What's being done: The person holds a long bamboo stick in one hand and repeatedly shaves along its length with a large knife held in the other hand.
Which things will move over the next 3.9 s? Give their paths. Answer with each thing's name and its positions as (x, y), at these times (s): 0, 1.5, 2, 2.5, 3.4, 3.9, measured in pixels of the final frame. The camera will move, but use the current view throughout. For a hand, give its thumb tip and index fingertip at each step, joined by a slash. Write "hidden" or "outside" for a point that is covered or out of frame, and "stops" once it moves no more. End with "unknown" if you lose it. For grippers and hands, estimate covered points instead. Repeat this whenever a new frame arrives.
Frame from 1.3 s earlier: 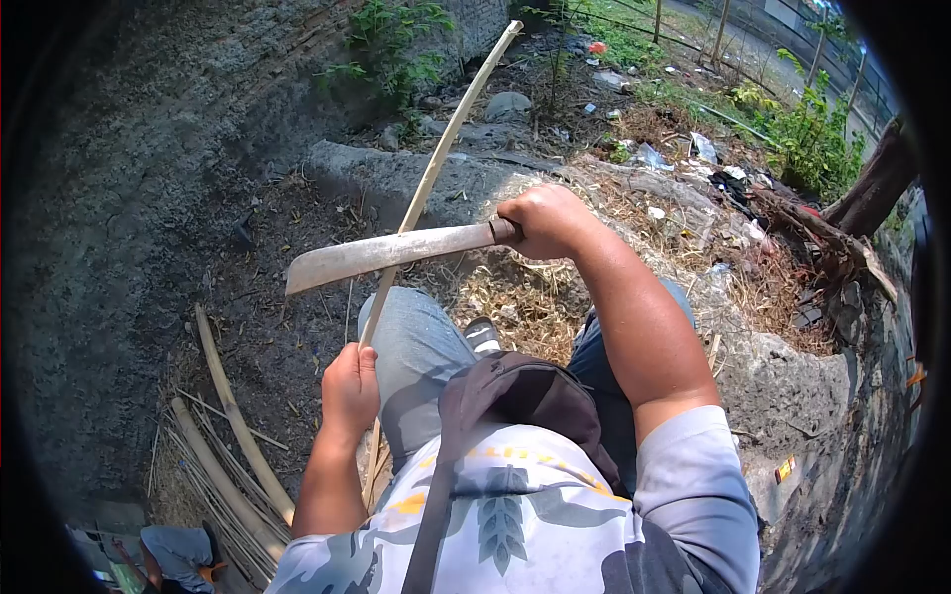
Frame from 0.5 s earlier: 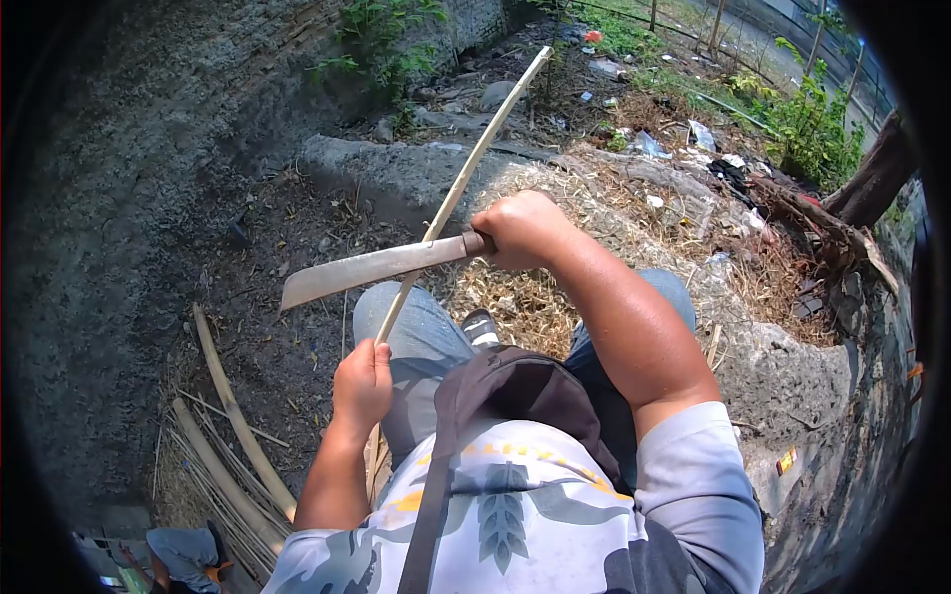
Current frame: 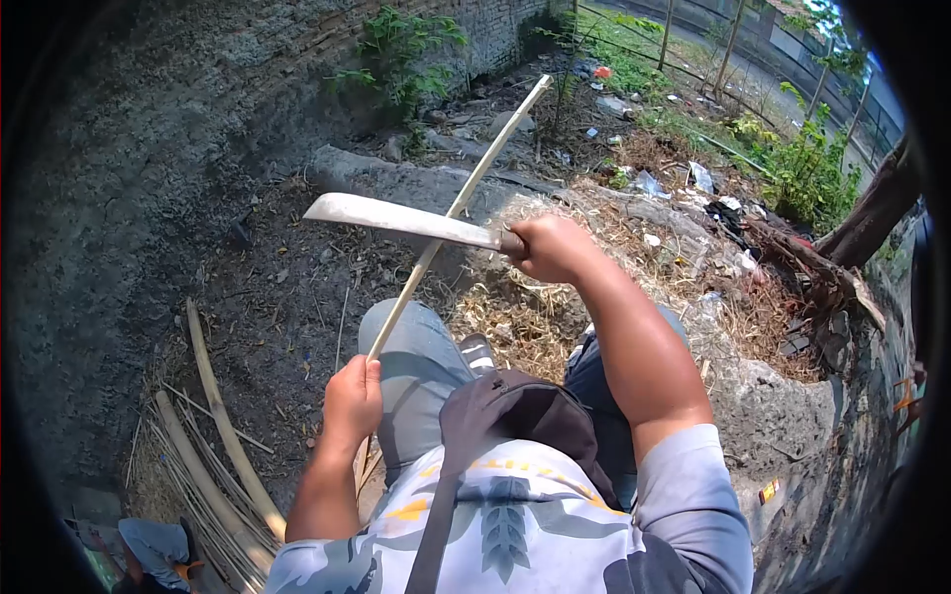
long pale bamboo stick: (426, 258) (492, 215) (502, 232) (442, 243) (471, 263) (466, 277)
machete with dark handle: (419, 223) (486, 199) (513, 210) (442, 223) (459, 224) (496, 199)
left hand: (374, 361)/(371, 373) (434, 292)/(429, 308) (440, 285)/(436, 296) (392, 322)/(391, 337) (417, 342)/(412, 356) (410, 353)/(402, 366)
right hand: (521, 261)/(521, 249) (556, 251)/(579, 249) (575, 269)/(598, 262) (530, 252)/(557, 239) (556, 275)/(558, 262) (571, 256)/(574, 248)

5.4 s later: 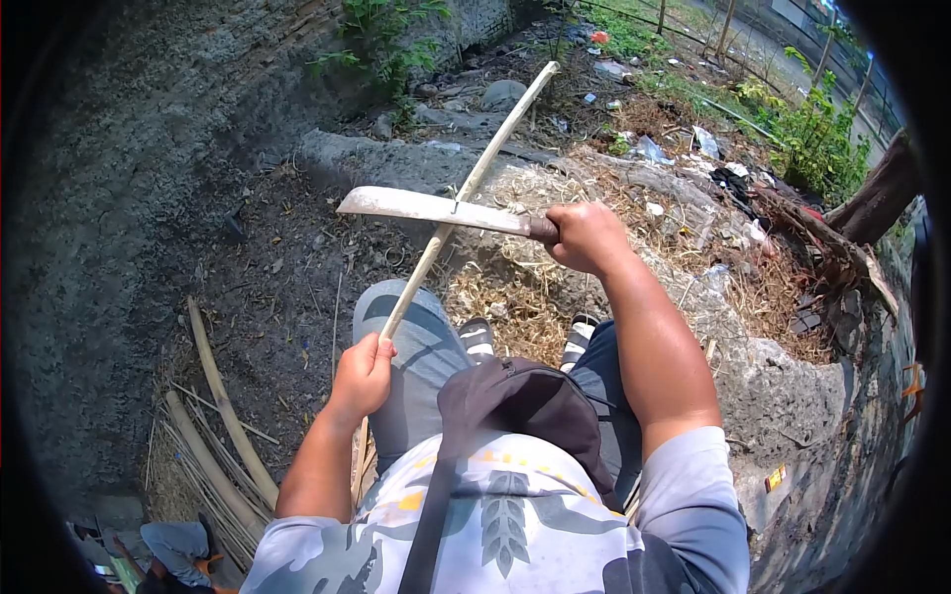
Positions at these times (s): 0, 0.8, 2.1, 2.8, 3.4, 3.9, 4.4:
long pale bamboo stick: (432, 249) (439, 266) (437, 268) (437, 270) (426, 275) (417, 260) (432, 281)
machete with dark handle: (450, 212) (421, 256) (456, 201) (443, 221) (444, 211) (484, 151) (504, 140)
left hand: (389, 340)/(391, 353) (390, 343)/(393, 360) (388, 356)/(391, 370) (386, 359)/(388, 374) (372, 371)/(375, 385) (352, 376)/(353, 391) (364, 389)/(368, 406)
right hand: (558, 243)/(558, 231) (535, 260)/(536, 244) (558, 238)/(556, 229) (549, 253)/(552, 242) (547, 245)/(546, 236) (564, 223)/(563, 213) (568, 216)/(570, 207)

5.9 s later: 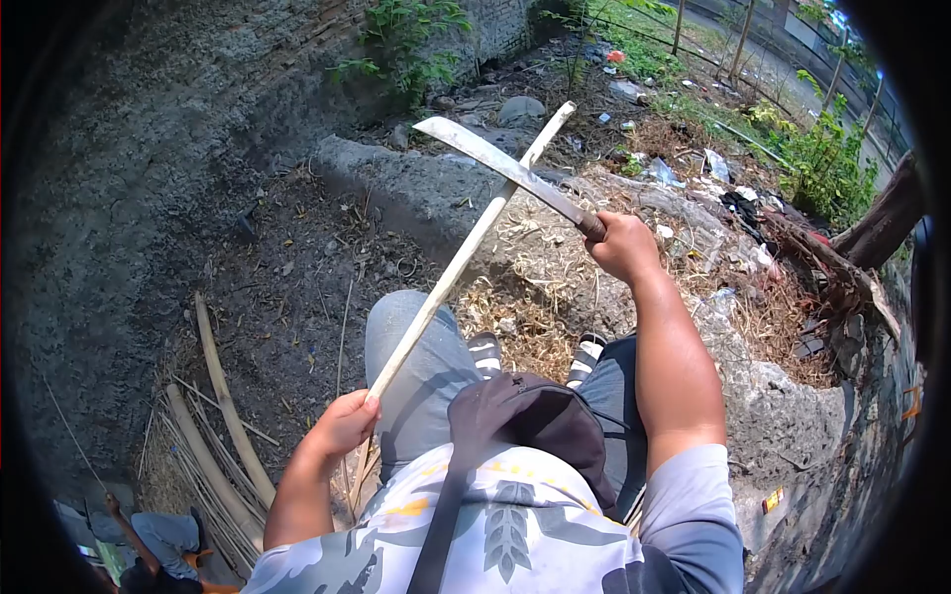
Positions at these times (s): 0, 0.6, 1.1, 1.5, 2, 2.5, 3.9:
long pale bamboo stick: (443, 288) (428, 306) (415, 318) (408, 335) stops
machete with dark handle: (511, 169) (528, 172) (494, 194) (485, 230) (522, 189) (457, 285) (484, 224)
left hand: (377, 397)/(377, 417) (355, 413)/(358, 433) (372, 421)/(362, 422) (373, 404)/(361, 408) (360, 402)/(353, 418) (366, 401)/(353, 414) (369, 403)/(369, 418)
right hand: (591, 237)/(595, 231) (598, 240)/(601, 233) (585, 247)/(585, 239) (576, 261)/(579, 250) (585, 249)/(597, 243) (548, 292)/(559, 278) (567, 265)/(571, 257)

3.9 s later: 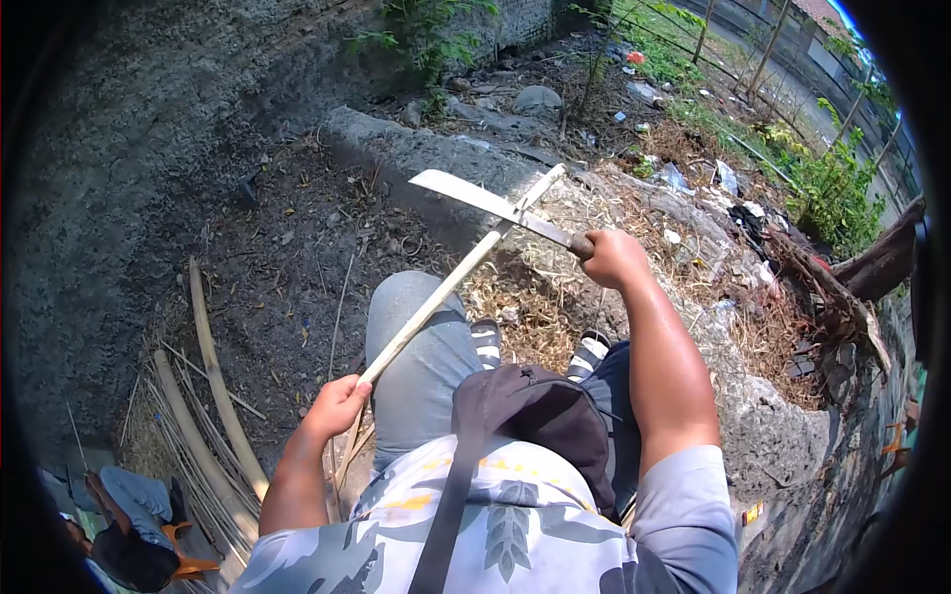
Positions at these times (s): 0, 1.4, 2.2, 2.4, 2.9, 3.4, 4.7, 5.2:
long pale bamboo stick: (416, 322) (431, 310) (428, 304) (420, 308) (422, 313) (427, 299) stops
machete with dark handle: (504, 209) (603, 172) (461, 265) (526, 182) (459, 278) (539, 173) (539, 175) (492, 210)
left hand: (369, 385)/(367, 400) (380, 372)/(375, 389) (380, 372)/(377, 391) (381, 371)/(377, 389) (381, 370)/(377, 389) stops
right hand: (585, 260)/(589, 253) (625, 241)/(633, 240) (563, 268)/(565, 257) (593, 248)/(591, 239) (559, 277)/(559, 271) (591, 247)/(597, 239) (602, 244)/(607, 237) (581, 262)/(583, 254)

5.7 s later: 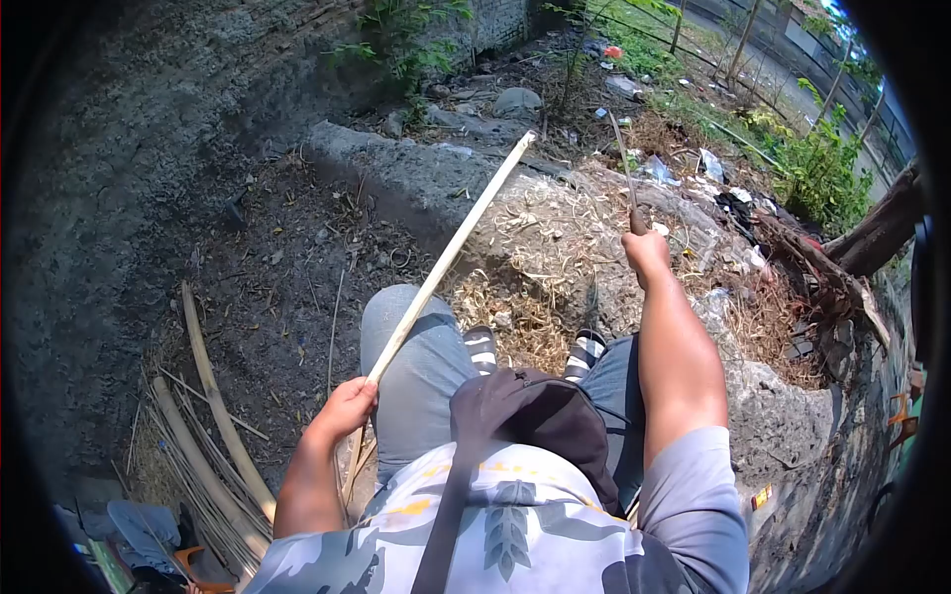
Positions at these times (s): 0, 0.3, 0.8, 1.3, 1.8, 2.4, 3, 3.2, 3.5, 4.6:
machete with dark handle: (627, 169) (587, 132) (487, 201) (452, 252) (457, 243) (475, 223) (539, 173) (494, 215) (476, 241) (547, 180)
right hand: (627, 233)/(632, 238) (605, 220)/(615, 219) (568, 257)/(569, 247) (554, 264)/(556, 255) (556, 270)/(557, 259) (568, 265)/(569, 256) (604, 242)/(605, 233) (575, 269)/(575, 260) (575, 251)/(578, 243) (604, 244)/(609, 238)

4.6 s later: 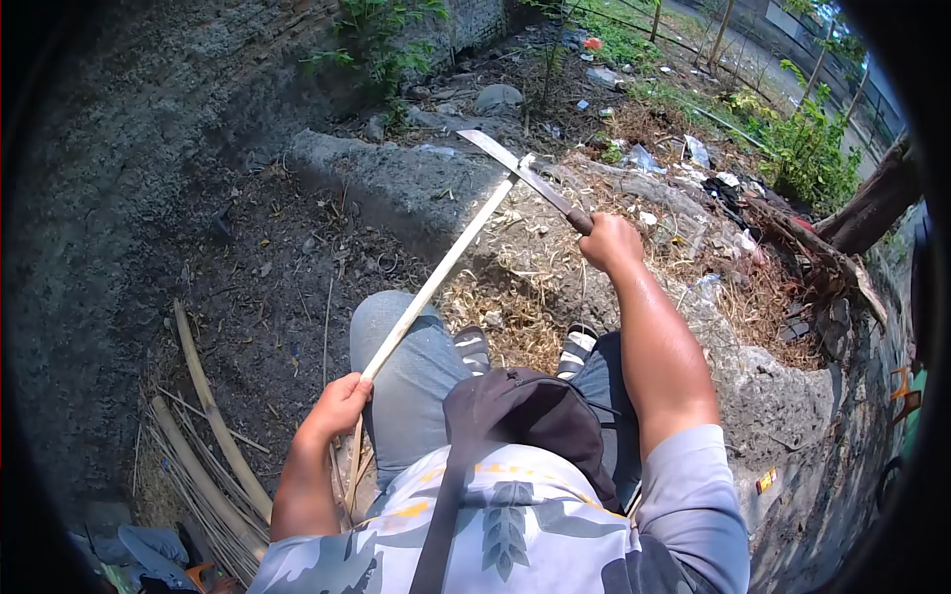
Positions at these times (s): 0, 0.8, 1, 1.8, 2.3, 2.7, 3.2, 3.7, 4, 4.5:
long pale bamboo stick: (407, 319) (408, 318) (403, 319) (413, 298) (413, 298) (411, 302) (411, 307) (413, 298) stops
machete with dark handle: (528, 177) (533, 178) (548, 182) (638, 237) (508, 148) (530, 159) (447, 256) (533, 157) (528, 167) (466, 211)
right hand: (589, 237)/(594, 232) (591, 238)/(595, 233) (562, 248)/(573, 249) (627, 229)/(629, 234) (567, 223)/(577, 216) (580, 235)/(578, 227) (544, 260)/(541, 253) (588, 237)/(587, 228) (588, 234)/(589, 226) (559, 251)/(556, 242)

